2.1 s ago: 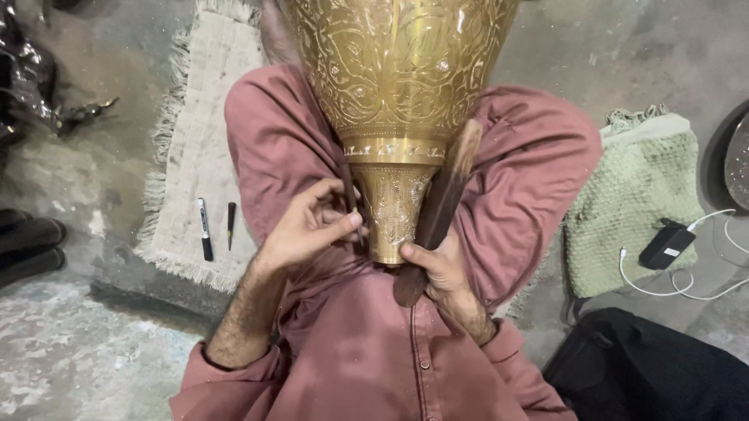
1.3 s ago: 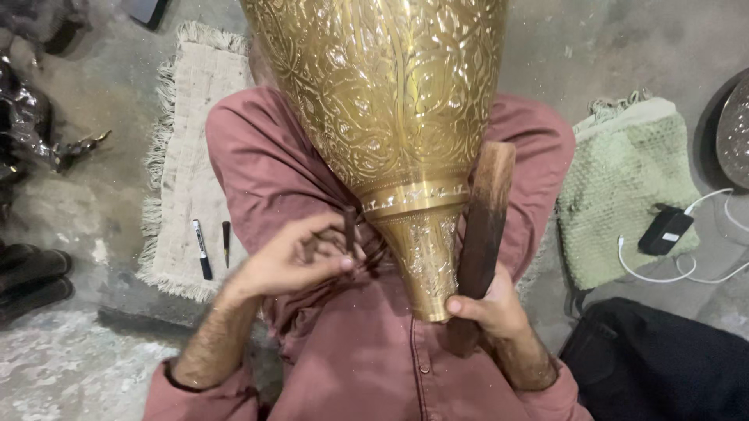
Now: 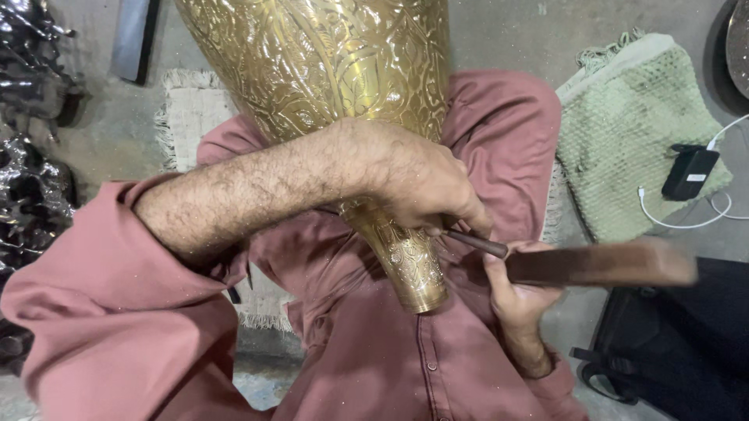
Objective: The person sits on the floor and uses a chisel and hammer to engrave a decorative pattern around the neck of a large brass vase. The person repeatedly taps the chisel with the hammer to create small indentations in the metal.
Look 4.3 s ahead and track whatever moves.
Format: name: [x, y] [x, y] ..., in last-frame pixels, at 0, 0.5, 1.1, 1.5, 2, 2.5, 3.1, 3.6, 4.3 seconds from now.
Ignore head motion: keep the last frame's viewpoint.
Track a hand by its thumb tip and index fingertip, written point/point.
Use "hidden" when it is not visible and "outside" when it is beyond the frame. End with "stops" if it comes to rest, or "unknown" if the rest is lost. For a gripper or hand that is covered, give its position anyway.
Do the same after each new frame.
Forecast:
wooden stick mallet: [585, 265] [579, 270] [525, 254] [513, 242] [531, 229] [582, 218] [533, 191] [582, 180] [627, 258]
dark-handled engraving chisel: [470, 241] [467, 239] [470, 234] [466, 225] [458, 217] [450, 207] [432, 200] [436, 192] [469, 218]
left hand: [430, 235]/[490, 239] [430, 230]/[486, 232] [445, 225]/[476, 230] [440, 220]/[483, 216] [434, 216]/[469, 207] [413, 211]/[474, 198] [411, 214]/[447, 182] [413, 213]/[445, 176] [435, 211]/[475, 215]
right hand: [490, 251]/[517, 246] [491, 250]/[523, 242] [485, 251]/[512, 243] [492, 244]/[520, 234] [507, 233]/[529, 221] [527, 215]/[550, 199] [552, 213]/[560, 185] [569, 201]/[593, 160] [545, 212]/[582, 205]

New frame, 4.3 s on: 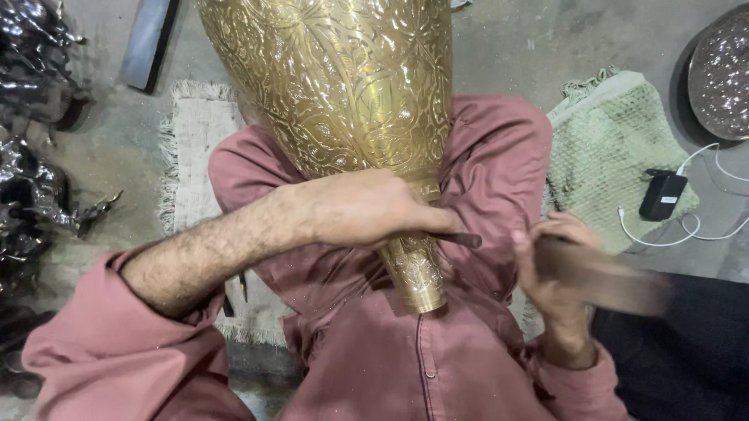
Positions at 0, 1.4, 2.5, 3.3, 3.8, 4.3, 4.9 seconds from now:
wooden stick mallet: [591, 275] [578, 253] [554, 215] [613, 146] [632, 71] [529, 145] [541, 81]
dark-handled engraving chisel: [451, 236] [455, 236] [427, 222] [415, 206] [406, 197] [405, 198] [393, 198]
left hand: [419, 229]/[456, 233] [425, 225]/[476, 232] [391, 223]/[444, 211] [400, 221]/[421, 190] [404, 219]/[404, 177] [407, 211]/[414, 175] [390, 220]/[385, 178]
right hand: [520, 231]/[552, 225] [529, 239]/[553, 230] [571, 214]/[583, 192] [557, 175]/[585, 121] [571, 155]/[604, 127] [584, 142]/[571, 109] [570, 119]/[576, 87]

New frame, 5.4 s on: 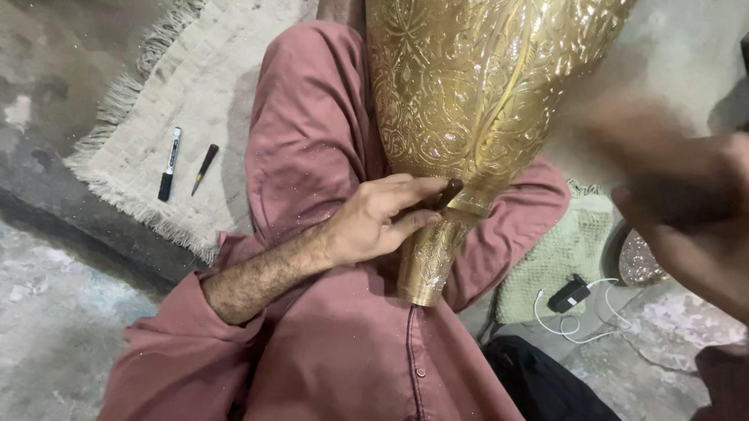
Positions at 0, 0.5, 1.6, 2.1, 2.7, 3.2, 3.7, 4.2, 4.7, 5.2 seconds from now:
wooden stick mallet: [644, 152] [699, 137] [555, 169] [560, 167] [660, 106] [688, 98] [684, 115] [647, 167] [701, 159] [586, 191]
left hand: [434, 217]/[446, 178] [433, 218]/[440, 182] [432, 218]/[437, 185] [429, 220]/[435, 182] [429, 217]/[436, 181] [426, 224]/[434, 186] [429, 226]/[438, 191] [426, 233]/[443, 197] stops
right hand: [621, 214]/[625, 204] [642, 218]/[637, 183] [619, 183]/[620, 164] [623, 195]/[616, 171] [599, 177]/[624, 143] [612, 195]/[616, 167] [624, 211]/[617, 172] [591, 218]/[609, 206] [611, 220]/[623, 198] [608, 247]/[634, 196]

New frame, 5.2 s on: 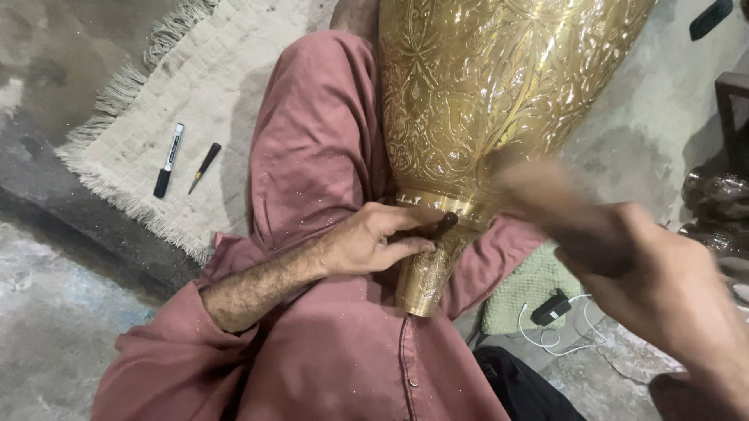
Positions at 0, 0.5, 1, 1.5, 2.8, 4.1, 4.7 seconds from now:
wooden stick mallet: [573, 220] [549, 228] [545, 233] [556, 242] [508, 145] [459, 137] [443, 173]
dark-handled engraving chisel: [444, 228] [443, 231] [440, 239] [437, 245] [411, 226] [400, 223] [394, 232]
left hand: [426, 250]/[444, 219] [430, 254]/[445, 237] [428, 258]/[441, 243] [419, 260]/[444, 233] [410, 250]/[418, 224] [402, 248]/[406, 227] [399, 255]/[393, 232]
right hand: [591, 272]/[615, 228] [596, 265]/[603, 220] [601, 270]/[608, 230] [617, 291]/[601, 275] [545, 192]/[570, 160] [515, 181]/[529, 164] [482, 165]/[501, 162]

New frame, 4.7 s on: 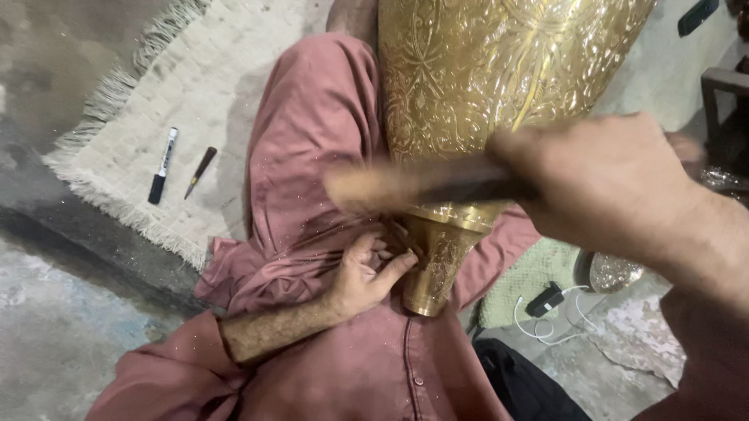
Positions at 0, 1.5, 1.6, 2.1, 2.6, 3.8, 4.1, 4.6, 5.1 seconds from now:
wooden stick mallet: [462, 181] [472, 206] [455, 191] [478, 190] [574, 192] [508, 223] [495, 224] [495, 207] [493, 219]
dark-handled engraving chisel: [404, 237] [405, 249] [399, 245] [409, 240] [433, 248] [422, 256] [413, 262] [417, 258] [411, 262]
left hand: [409, 260]/[402, 237] [406, 270]/[402, 250] [406, 269]/[399, 250] [410, 264]/[418, 249] [419, 269]/[429, 239] [424, 278]/[424, 254] [423, 283]/[420, 269] [423, 282]/[415, 266] [419, 284]/[414, 265]
right hand: [505, 174]/[524, 170] [513, 182]/[505, 173] [518, 191]/[532, 194] [529, 213]/[548, 203] [562, 245]/[583, 225] [576, 215]/[573, 213] [564, 220]/[581, 221] [560, 215]/[572, 213] [571, 221]/[573, 210]

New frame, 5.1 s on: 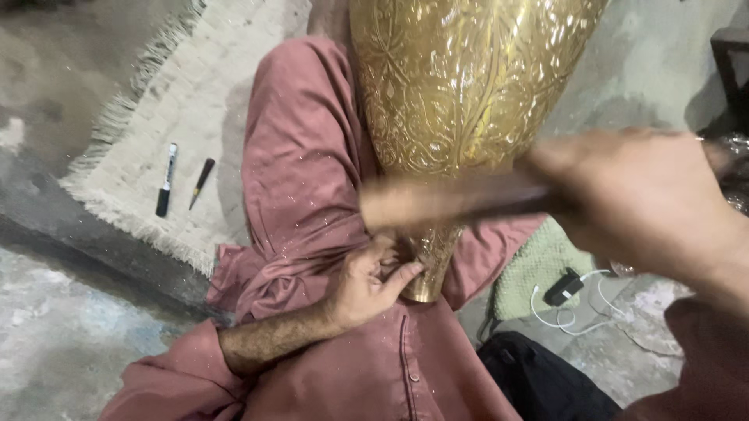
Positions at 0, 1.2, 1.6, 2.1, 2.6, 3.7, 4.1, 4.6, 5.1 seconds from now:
wooden stick mallet: [480, 199] [521, 196] [516, 202] [431, 260] [457, 192] [521, 209] [507, 200] [510, 201] [509, 188]
dark-handled engraving chisel: [406, 249] [411, 214] [384, 232] [373, 239] [364, 245] hidden hidden hidden [412, 215]
left hand: [415, 270]/[409, 252] [423, 225]/[418, 201] [404, 229]/[392, 208] [399, 242]/[395, 212] [384, 250]/[385, 212] [415, 232]/[426, 210] [425, 226]/[436, 207] [421, 229]/[437, 207] [421, 220]/[440, 193]
right hand: [555, 193]/[557, 182] [541, 218]/[565, 205] [558, 217]/[569, 179] [550, 205]/[540, 172] [556, 215]/[567, 167] [574, 208]/[572, 170] [561, 206]/[578, 172] [564, 183]/[561, 164] [545, 193]/[560, 162]

